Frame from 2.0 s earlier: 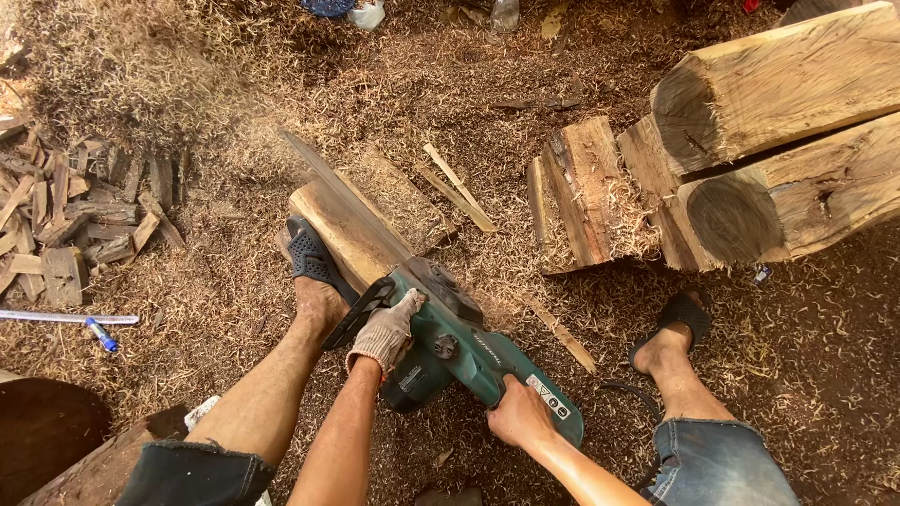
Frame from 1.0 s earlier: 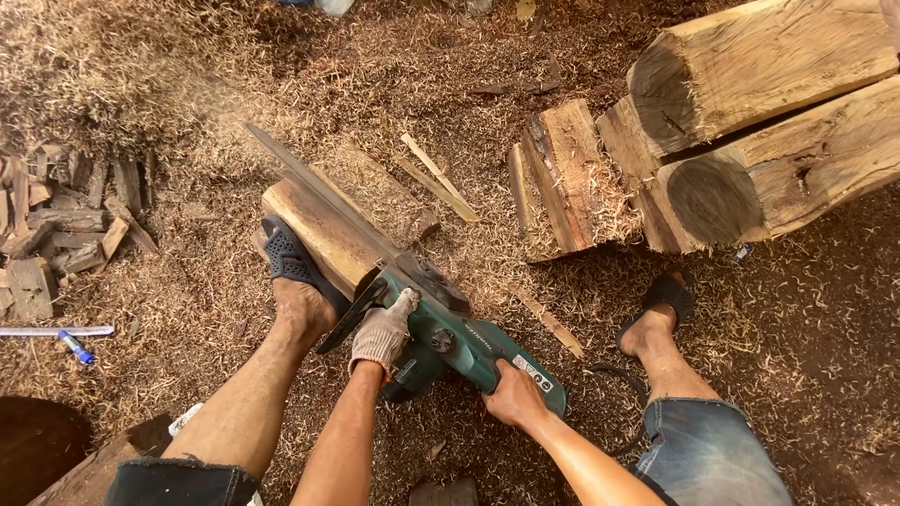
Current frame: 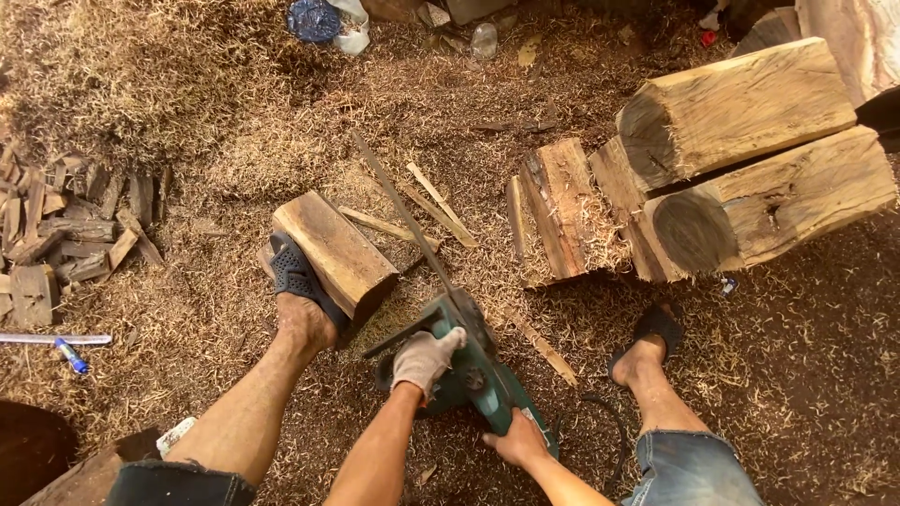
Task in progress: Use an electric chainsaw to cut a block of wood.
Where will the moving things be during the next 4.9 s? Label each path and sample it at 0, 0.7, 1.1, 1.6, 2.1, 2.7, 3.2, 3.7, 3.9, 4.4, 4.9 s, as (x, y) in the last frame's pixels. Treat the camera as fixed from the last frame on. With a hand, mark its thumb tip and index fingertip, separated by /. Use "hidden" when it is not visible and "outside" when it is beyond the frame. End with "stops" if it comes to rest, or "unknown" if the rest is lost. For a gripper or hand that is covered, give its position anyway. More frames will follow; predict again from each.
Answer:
green electric chainsaw: (461, 357) (465, 357) (447, 374) (447, 374) (447, 374) (447, 374) (447, 374) (468, 350) (463, 352) (435, 331) (425, 340)
short faceted wood block: (335, 254) (335, 254) (322, 251) (321, 263) (301, 265) (312, 241) (313, 258) stops
left hand: (458, 334)/(440, 357) (404, 349)/(384, 373) (313, 296)/(323, 318) (325, 303)/(347, 308) (350, 294)/(320, 302) (355, 277)/(327, 274) (357, 310)/(320, 312) (478, 358)/(444, 361) (472, 341)/(453, 361) (425, 323)/(414, 348) (408, 322)/(390, 357)
right hand: (485, 440)/(510, 414) (508, 416)/(520, 405) (353, 301)/(379, 234) (332, 303)/(348, 239) (346, 277)/(357, 246) (354, 269)/(372, 236) (482, 336)/(488, 318) (499, 448)/(517, 416) (497, 451)/(518, 422) (493, 411)/(501, 372) (476, 418)/(488, 390)

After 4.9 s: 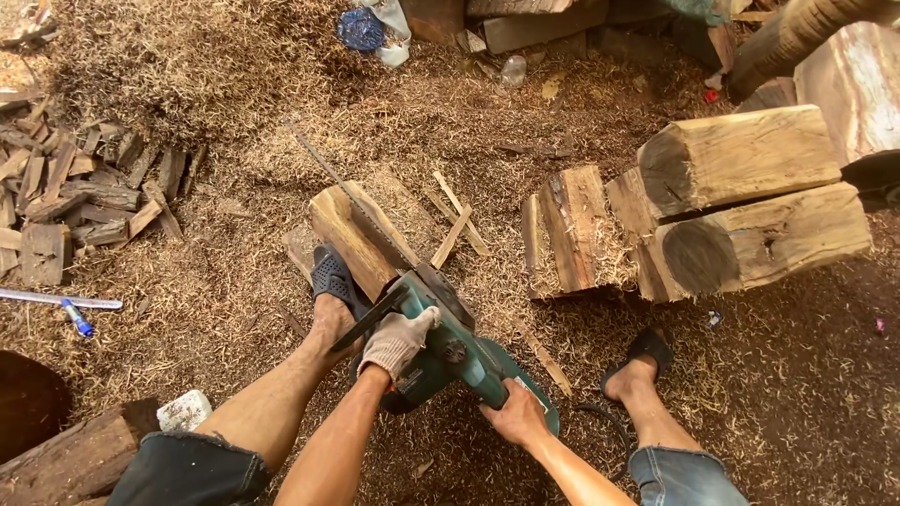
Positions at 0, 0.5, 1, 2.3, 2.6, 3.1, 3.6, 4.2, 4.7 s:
right hand: (486, 411)/(497, 387) (481, 418)/(488, 393) (480, 420)/(487, 395) (482, 427)/(490, 399) (488, 428)/(493, 400) (488, 428)/(493, 397) (486, 424)/(489, 399) (483, 430)/(490, 402) (483, 432)/(487, 409)

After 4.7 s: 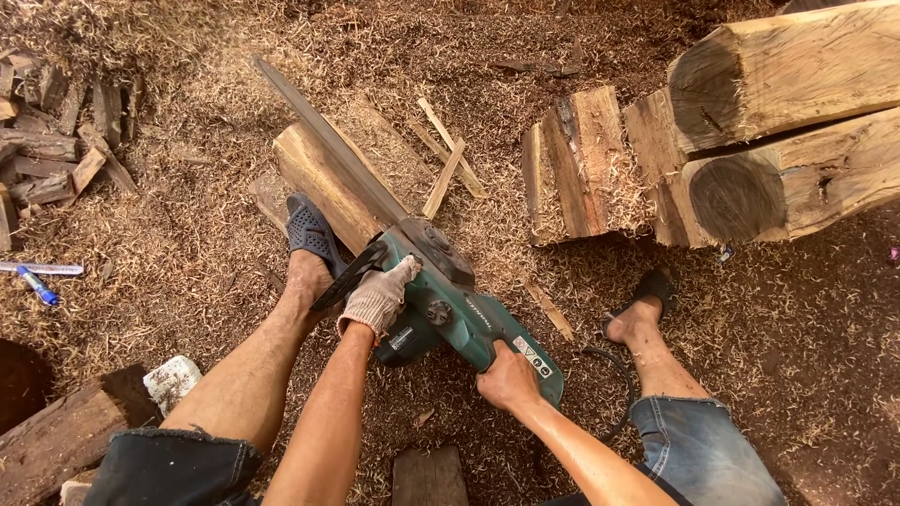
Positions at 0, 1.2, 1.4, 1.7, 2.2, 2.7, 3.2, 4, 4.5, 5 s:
green electric chainsaw: (430, 292) (430, 291) (431, 291) (430, 292) (432, 293) (434, 293) (440, 293) (482, 321) (463, 304) (463, 304)
short faceted wood block: (332, 184) (332, 184) (332, 184) (332, 184) (332, 184) (332, 184) (332, 184) (332, 184) (315, 170) (339, 152)
left hand: (414, 261)/(405, 294) (410, 257)/(418, 270) (414, 257)/(417, 278) (415, 257)/(412, 284) (414, 259)/(411, 289) (420, 262)/(410, 296) (424, 261)/(408, 296) (497, 312)/(467, 339) (306, 235)/(317, 234) (367, 177)/(348, 198)
right hand: (489, 381)/(492, 356) (488, 382)/(495, 354) (490, 384)/(496, 355) (486, 381)/(494, 353) (492, 381)/(496, 352) (485, 370)/(489, 346) (490, 374)/(495, 354) (497, 419)/(518, 405) (337, 218)/(379, 162) (395, 170)/(420, 159)

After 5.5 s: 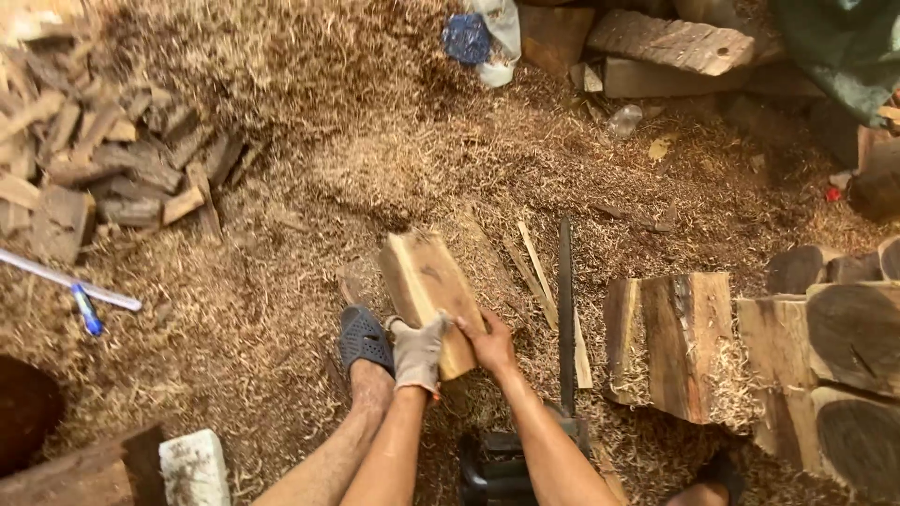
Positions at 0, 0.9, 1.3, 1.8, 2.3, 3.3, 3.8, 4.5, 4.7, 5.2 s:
green electric chainsaw: (534, 457) (545, 463) (524, 462) (516, 443) (496, 437) stops
short faceted wood block: (433, 299) (487, 334) stops
left hand: (446, 319)/(400, 322) (591, 496)/(546, 492) (581, 473)/(552, 491) (539, 452)/(512, 460) (507, 426)/(477, 446) (510, 418)/(481, 457) (505, 412)/(486, 451) (511, 411)/(501, 435) (513, 408)/(492, 446) (514, 406)/(492, 438)
right hand: (462, 317)/(473, 308) outside outside outside outside outside outside outside stops

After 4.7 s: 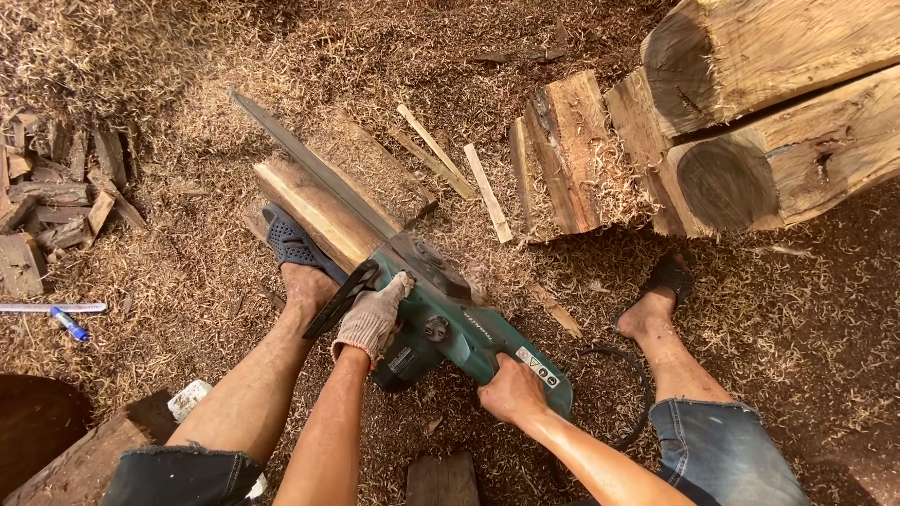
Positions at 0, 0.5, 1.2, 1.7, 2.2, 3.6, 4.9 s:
green electric chainsaw: (430, 309) (426, 308) (424, 307) (424, 304) (436, 306) (431, 306) (450, 324)
short faceted wood block: (321, 214) (321, 214) (321, 214) (321, 214) (321, 214) (321, 214) (291, 203)
left hand: (404, 274)/(405, 314) (401, 272)/(400, 307) (398, 271)/(395, 291) (396, 265)/(402, 298) (416, 279)/(411, 315) (408, 272)/(407, 310) (304, 262)/(317, 270)
right hand: (494, 392)/(496, 372) (493, 392)/(495, 368) (492, 394)/(495, 368) (493, 393)/(494, 366) (496, 379)/(496, 356) (495, 389)/(499, 361) (331, 258)/(356, 195)

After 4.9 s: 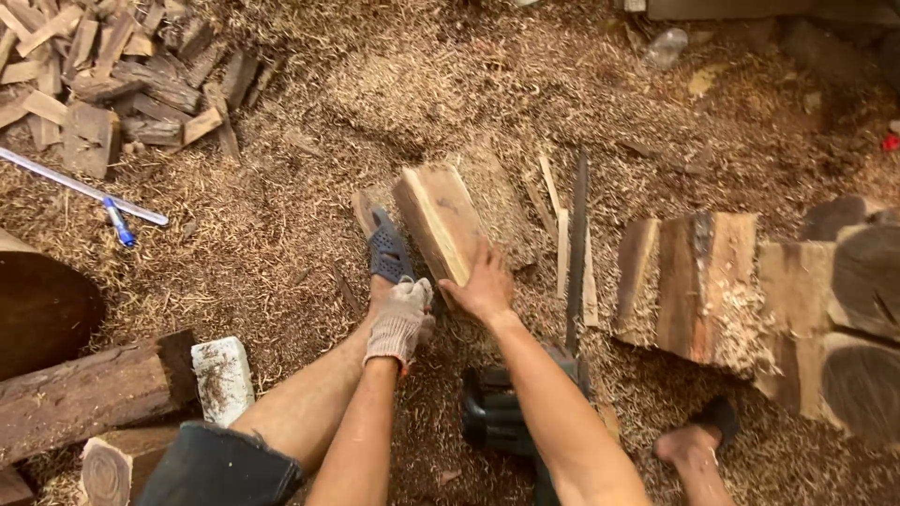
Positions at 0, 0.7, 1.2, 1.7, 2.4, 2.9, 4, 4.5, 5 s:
green electric chainsaw: (532, 401) (532, 401) (532, 401) (561, 406) (535, 403) (516, 375) (512, 374) stops
short faceted wood block: (442, 225) (478, 212) (441, 230) (452, 237) stops
left hand: (411, 277)/(421, 290) (489, 239)/(450, 244) (444, 256)/(415, 257) (569, 398)/(549, 399) (568, 403)/(539, 423) (514, 353)/(487, 382) (516, 351)/(489, 383) (517, 348)/(487, 379) (514, 342)/(486, 376)
right hand: (436, 282)/(484, 231) (510, 240)/(526, 235) (465, 255)/(488, 240) (588, 466)/(605, 452) (538, 492)/(553, 475) (548, 480)/(558, 450) (543, 471)/(550, 443) (547, 474)/(551, 448) (547, 476)/(550, 452)

